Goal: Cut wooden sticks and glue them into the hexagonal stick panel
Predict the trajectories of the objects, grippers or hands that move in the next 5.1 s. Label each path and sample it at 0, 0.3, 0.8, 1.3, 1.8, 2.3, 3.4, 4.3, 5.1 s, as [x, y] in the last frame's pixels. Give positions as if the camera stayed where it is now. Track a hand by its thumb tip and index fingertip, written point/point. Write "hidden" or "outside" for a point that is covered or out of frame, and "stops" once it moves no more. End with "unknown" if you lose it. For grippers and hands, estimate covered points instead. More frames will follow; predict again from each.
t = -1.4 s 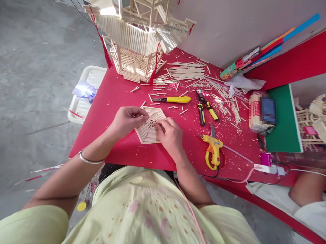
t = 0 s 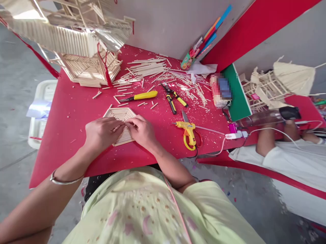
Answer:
yellow hot glue gun: [187, 129] [185, 127] [191, 118] [147, 116] [145, 117] [147, 116] [158, 112] [160, 114] [160, 114]
left hand: [122, 125]/[123, 125] [117, 122]/[117, 120] [114, 119]/[115, 118] [113, 120]/[115, 120] [114, 121]/[116, 121] [114, 121]/[116, 121] [117, 120]/[118, 120] [115, 119]/[120, 117] [113, 123]/[116, 121]
right hand: [127, 122]/[125, 121] [183, 132]/[183, 125] [185, 132]/[188, 125] [142, 124]/[149, 119] [143, 124]/[147, 120] [146, 124]/[150, 120] [149, 119]/[150, 117] [119, 116]/[120, 117] [124, 120]/[124, 123]

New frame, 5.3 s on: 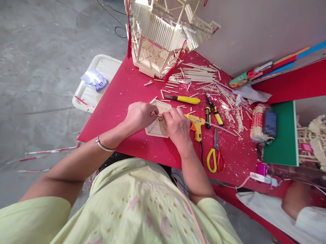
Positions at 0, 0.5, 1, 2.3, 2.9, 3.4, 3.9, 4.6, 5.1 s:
yellow hot glue gun: [196, 123] [196, 123] [196, 123] [196, 123] [196, 123] [196, 123] [196, 123] [195, 122] [191, 118]
left hand: [155, 115]/[156, 113] [158, 114]/[157, 114] [157, 114]/[156, 114] [152, 95]/[142, 106] [152, 84]/[164, 102] [163, 100]/[160, 114] [166, 122]/[158, 124] [161, 112]/[157, 111] [156, 111]/[155, 112]
right hand: [167, 115]/[163, 117] [168, 116]/[165, 117] [165, 117]/[163, 117] [173, 129]/[172, 129] [164, 120]/[161, 116] [162, 110]/[160, 110] [162, 119]/[159, 119] [196, 133]/[201, 126] [193, 132]/[196, 122]

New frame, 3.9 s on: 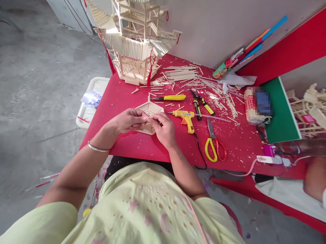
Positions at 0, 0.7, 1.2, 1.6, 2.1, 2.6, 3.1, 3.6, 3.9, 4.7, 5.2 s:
yellow hot glue gun: [185, 117] [185, 117] [178, 113] [173, 111] [173, 113] [171, 113] [170, 113] [170, 113] [170, 113] [171, 114] [174, 115]
left hand: [150, 119]/[146, 123] [148, 112]/[145, 113] [145, 113]/[145, 114] [139, 108]/[139, 108] [143, 117]/[141, 117] [145, 118]/[144, 118] [148, 116]/[149, 117] stops
right hand: [149, 118]/[147, 119] [187, 127]/[192, 119] [182, 125]/[184, 116] [168, 121]/[177, 114] [171, 121]/[179, 116] [173, 121]/[177, 117] [174, 121]/[175, 117] [175, 122]/[176, 118] [174, 121]/[176, 117] [175, 122]/[178, 118] [175, 122]/[180, 118]

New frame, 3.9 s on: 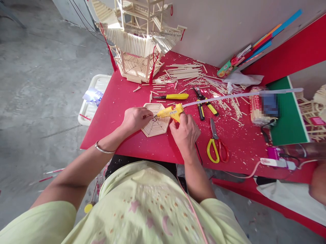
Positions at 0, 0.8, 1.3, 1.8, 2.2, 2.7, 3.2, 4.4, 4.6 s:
yellow hot glue gun: [172, 113] [174, 113] [176, 114] [172, 113] [172, 113] [174, 113] [180, 115] [183, 119] [183, 119]
right hand: [176, 121]/[178, 117] [177, 122]/[180, 117] [177, 122]/[183, 118] [175, 121]/[178, 116] [175, 122]/[178, 116] [177, 122]/[180, 117] [175, 123]/[186, 118] [157, 120]/[155, 118] [156, 122]/[154, 116]

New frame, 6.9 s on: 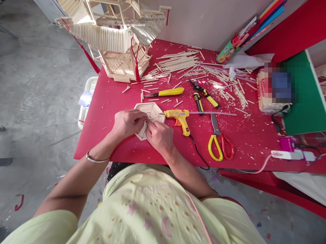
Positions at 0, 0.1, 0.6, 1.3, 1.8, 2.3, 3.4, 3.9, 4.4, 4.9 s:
yellow hot glue gun: [179, 117] [179, 117] [179, 117] [179, 117] [179, 117] [179, 117] [179, 117] [179, 116] [174, 109] [169, 120]
hexagonal stick panel: [149, 120] [149, 120] [149, 120] [149, 120] [149, 120] [149, 120] [144, 123] [132, 133] stops
left hand: [142, 119]/[147, 117] [141, 119]/[147, 117] [140, 118]/[147, 117] [141, 118]/[147, 117] [141, 118]/[147, 117] [140, 119]/[146, 117] [131, 110]/[132, 107] [119, 106]/[117, 97] [103, 89]/[116, 99] [113, 98]/[112, 97]
right hand: [149, 126]/[146, 120] [149, 126]/[147, 120] [148, 126]/[146, 119] [149, 125]/[146, 121] [149, 126]/[146, 119] [149, 126]/[146, 119] [157, 126]/[155, 120] [184, 128]/[188, 118] [170, 119]/[175, 117] [168, 129]/[171, 128]

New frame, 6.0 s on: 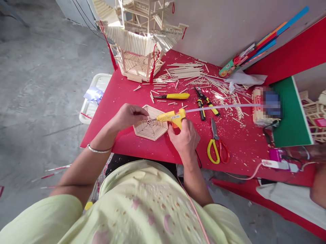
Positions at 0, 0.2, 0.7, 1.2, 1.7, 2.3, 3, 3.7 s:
left hand: [150, 119]/[148, 117] [150, 122]/[149, 121] [147, 115]/[144, 113] [137, 113]/[136, 113] [142, 112]/[141, 110] [149, 117]/[146, 112] [148, 118]/[147, 118] [147, 119]/[147, 119]
right hand: [171, 125]/[179, 121] [170, 124]/[179, 121] [166, 124]/[179, 118] [170, 123]/[175, 116] [172, 126]/[179, 118] [173, 126]/[179, 122] [174, 128]/[175, 121] [176, 127]/[177, 121]

